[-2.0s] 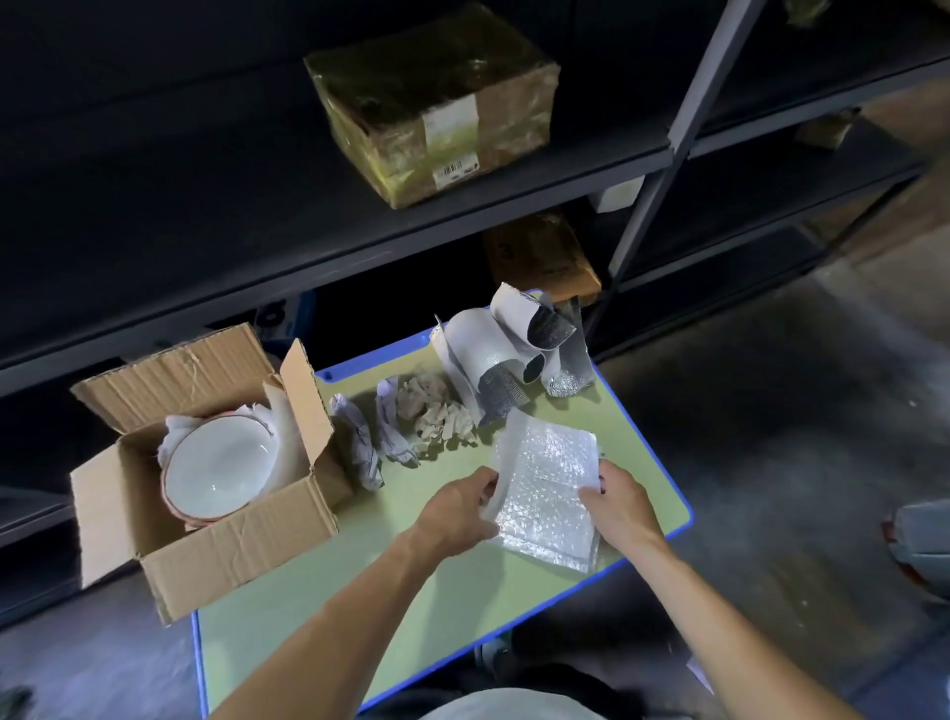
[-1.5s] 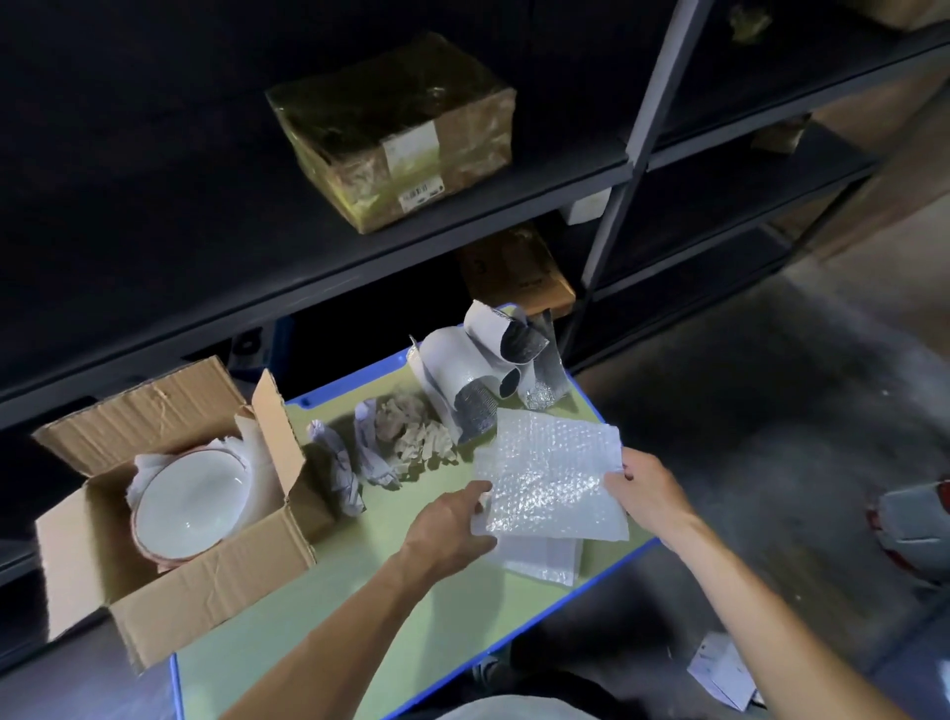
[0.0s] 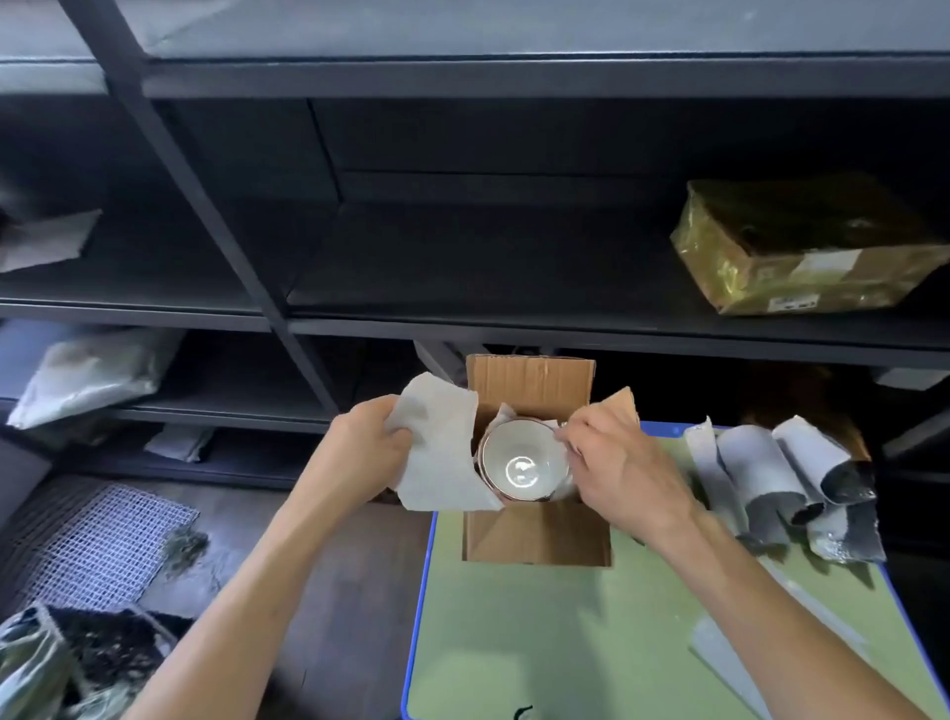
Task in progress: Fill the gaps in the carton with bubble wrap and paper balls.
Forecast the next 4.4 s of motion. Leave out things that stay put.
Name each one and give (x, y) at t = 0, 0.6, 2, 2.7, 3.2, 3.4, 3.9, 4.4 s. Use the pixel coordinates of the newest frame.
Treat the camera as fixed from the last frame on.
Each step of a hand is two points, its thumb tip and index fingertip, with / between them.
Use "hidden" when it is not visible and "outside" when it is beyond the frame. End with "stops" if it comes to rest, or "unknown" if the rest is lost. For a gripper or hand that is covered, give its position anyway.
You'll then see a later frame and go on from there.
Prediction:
white bubble wrap sheet: (441, 442) (447, 443) (480, 432) (482, 432) (480, 440) (481, 448) (477, 457) (475, 463)
left hand: (392, 436)/(417, 437) (400, 424)/(427, 428) (449, 410)/(465, 407) (459, 417)/(470, 426) (459, 407)/(464, 415) (467, 423)/(465, 429) (472, 414)/(467, 439) (475, 418)/(475, 430)
right hand: (577, 451)/(563, 438) (563, 478)/(589, 413) (501, 485)/(480, 484) (483, 486)/(483, 494) (484, 476)/(492, 495) (487, 481)/(486, 479) (482, 480)/(488, 487) (483, 480)/(490, 495)

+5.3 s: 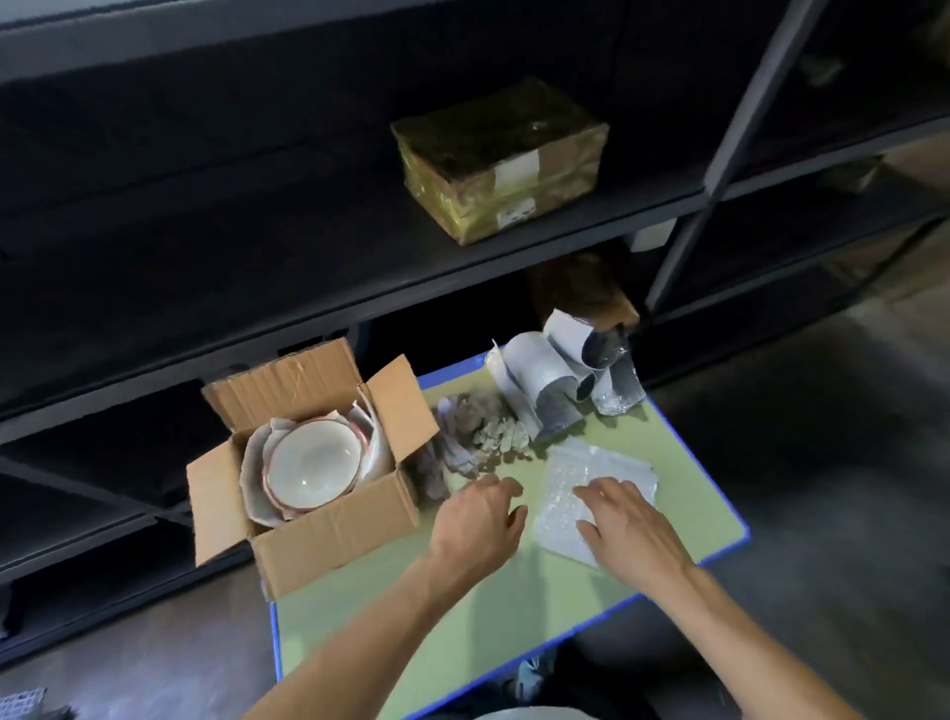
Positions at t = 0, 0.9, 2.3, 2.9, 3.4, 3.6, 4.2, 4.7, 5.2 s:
white bubble wrap sheet: (591, 497) (592, 512) (545, 459) (312, 438) (111, 465) (111, 478) (156, 482) (207, 460) (228, 473)
left hand: (523, 499)/(520, 483) (546, 508)/(534, 488) (517, 471)/(521, 478) (259, 472)/(277, 471) (12, 498)/(92, 476) (13, 506)/(99, 486) (88, 485)/(136, 479) (150, 460)/(180, 457) (175, 469)/(204, 461)
right hand: (580, 514)/(574, 477) (629, 516)/(633, 478) (586, 457)/(576, 439) (441, 401)/(417, 391) (291, 476)/(268, 464) (242, 511)/(224, 477) (259, 504)/(259, 473) (253, 499)/(247, 463) (266, 501)/(249, 459)

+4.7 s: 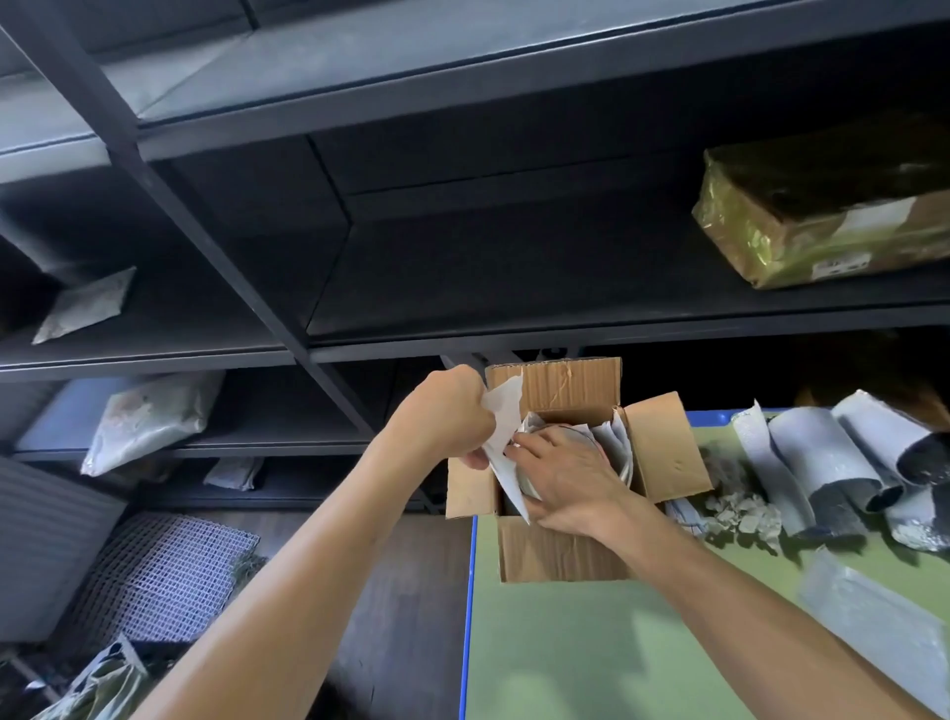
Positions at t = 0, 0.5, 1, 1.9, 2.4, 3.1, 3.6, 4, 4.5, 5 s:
white bubble wrap sheet: (503, 438) (510, 453) (501, 432) (513, 458) (508, 458) (504, 461) (502, 472) stops
left hand: (466, 422)/(480, 426) (473, 434)/(489, 435) (463, 421)/(478, 424) (490, 446)/(492, 447) (483, 421)/(481, 438) (491, 426)/(487, 443) (485, 443)/(489, 453) (485, 435)/(487, 448) (495, 414)/(484, 431) (494, 427)/(488, 440)
right hand: (512, 482)/(506, 446) (515, 488)/(506, 443) (512, 494)/(504, 471) (526, 488)/(504, 457) (524, 489)/(497, 454) (525, 480)/(521, 476) (501, 487)/(511, 481) (509, 467)/(517, 474) (520, 508)/(519, 505) (537, 544)/(530, 529)

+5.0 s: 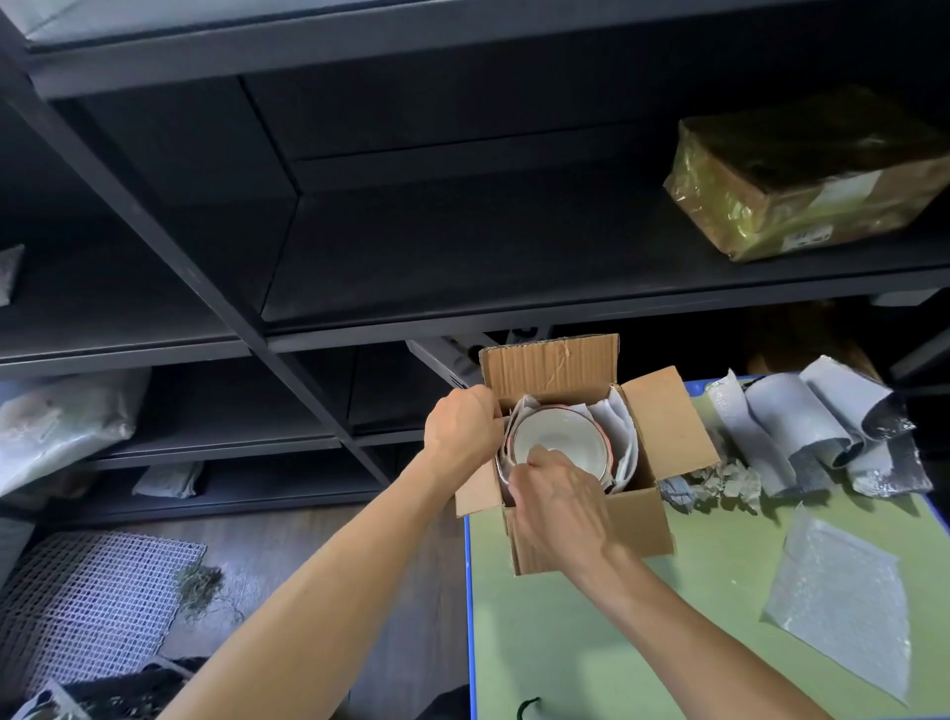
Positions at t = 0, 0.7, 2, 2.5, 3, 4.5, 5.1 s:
curled foil-backed bubble wrap: (796, 422) (796, 422) (796, 422) (800, 419) (808, 431) (832, 462) (817, 487)
curled foil-backed bubble wrap: (852, 396) (852, 396) (852, 396) (838, 386) (841, 391) (863, 455) (863, 455)
left hand: (492, 413)/(485, 426) (496, 412)/(498, 421) (836, 444)/(814, 410) (827, 437)/(806, 404) (855, 437)/(832, 397) (917, 471)/(881, 454) (865, 447)/(850, 448)
right hand: (546, 531)/(541, 517) (523, 491)/(533, 497) (933, 478)/(921, 444) (893, 411)/(873, 398) (944, 410)/(923, 393) (904, 484)/(888, 460) (894, 543)/(874, 446)

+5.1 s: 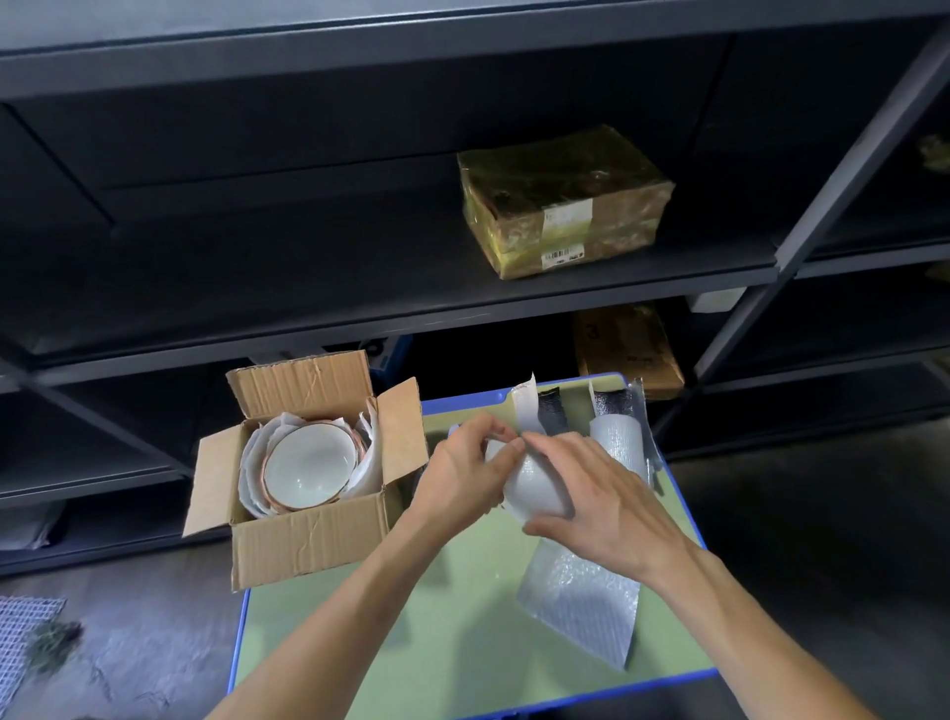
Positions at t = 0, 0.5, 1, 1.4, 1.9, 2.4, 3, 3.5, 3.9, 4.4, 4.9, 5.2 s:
curled foil-backed bubble wrap: (530, 480) (468, 439) (353, 438) (300, 423) (284, 449) (321, 452) (387, 410) (350, 425) (356, 411) (366, 414) (370, 425) (370, 425)
left hand: (520, 440)/(514, 442) (463, 449)/(457, 415) (319, 424)/(329, 428) (273, 427)/(297, 426) (233, 424)/(261, 416) (289, 436)/(307, 441) (357, 425)/(369, 411) (331, 429)/(341, 429) (329, 427)/(341, 426) (331, 429)/(340, 424) (329, 427)/(339, 424) (330, 433)/(348, 418)
right hand: (526, 523)/(522, 439) (473, 446)/(473, 434) (326, 448)/(339, 384) (340, 432)/(264, 389) (287, 448)/(286, 436) (326, 470)/(300, 422) (392, 418)/(392, 395) (359, 423)/(348, 421) (351, 408)/(341, 392) (370, 428)/(363, 417) (388, 455)/(372, 446) (404, 468)/(386, 445)

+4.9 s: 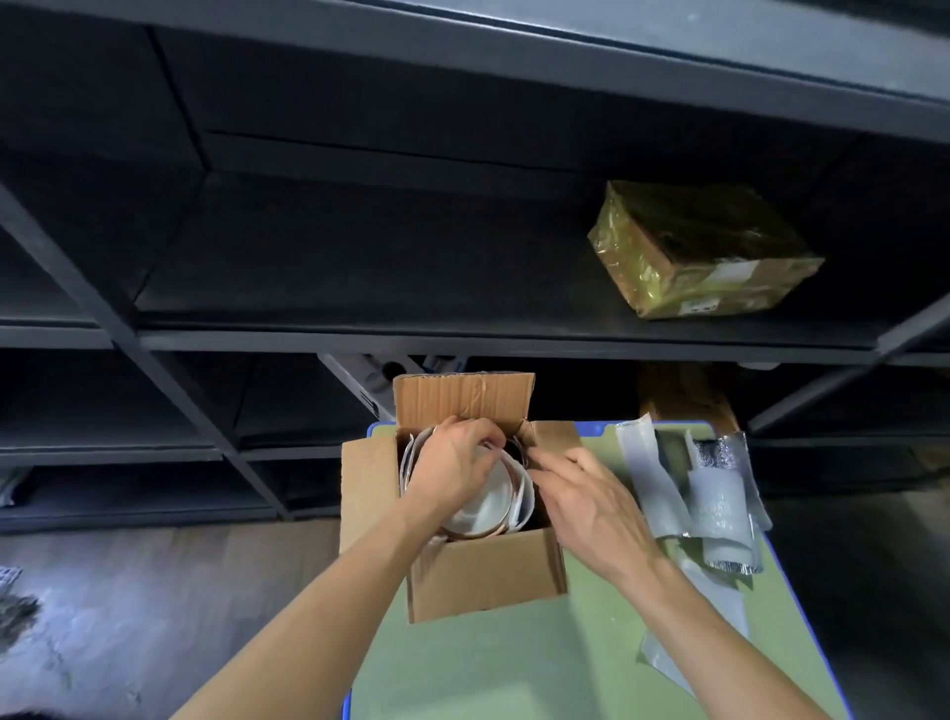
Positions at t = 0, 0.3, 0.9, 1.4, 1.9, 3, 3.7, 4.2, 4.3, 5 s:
curled foil-backed bubble wrap: (718, 506) (718, 506) (718, 506) (714, 502) (727, 502) (724, 537) (713, 550) (699, 544) (688, 540) (577, 506)
small curled foil-backed bubble wrap: (729, 555) (729, 555) hidden hidden (738, 556) (668, 597) (678, 631) stops
left hand: (489, 450)/(499, 449) (505, 461)/(519, 446) (687, 545)/(699, 540) (699, 581)/(703, 569) (725, 552)/(730, 537) (657, 600)/(667, 583) (760, 550)/(710, 487) (728, 555)/(705, 534) (712, 556)/(699, 526) (545, 526)/(577, 480)
right hand: (557, 491)/(533, 478) (575, 508)/(556, 480) (740, 562)/(728, 530) (726, 533)/(756, 499) (779, 536)/(775, 513) (776, 583)/(769, 564) (768, 565)/(759, 538) (734, 557)/(740, 529) (728, 546)/(730, 528) (618, 514)/(600, 494)

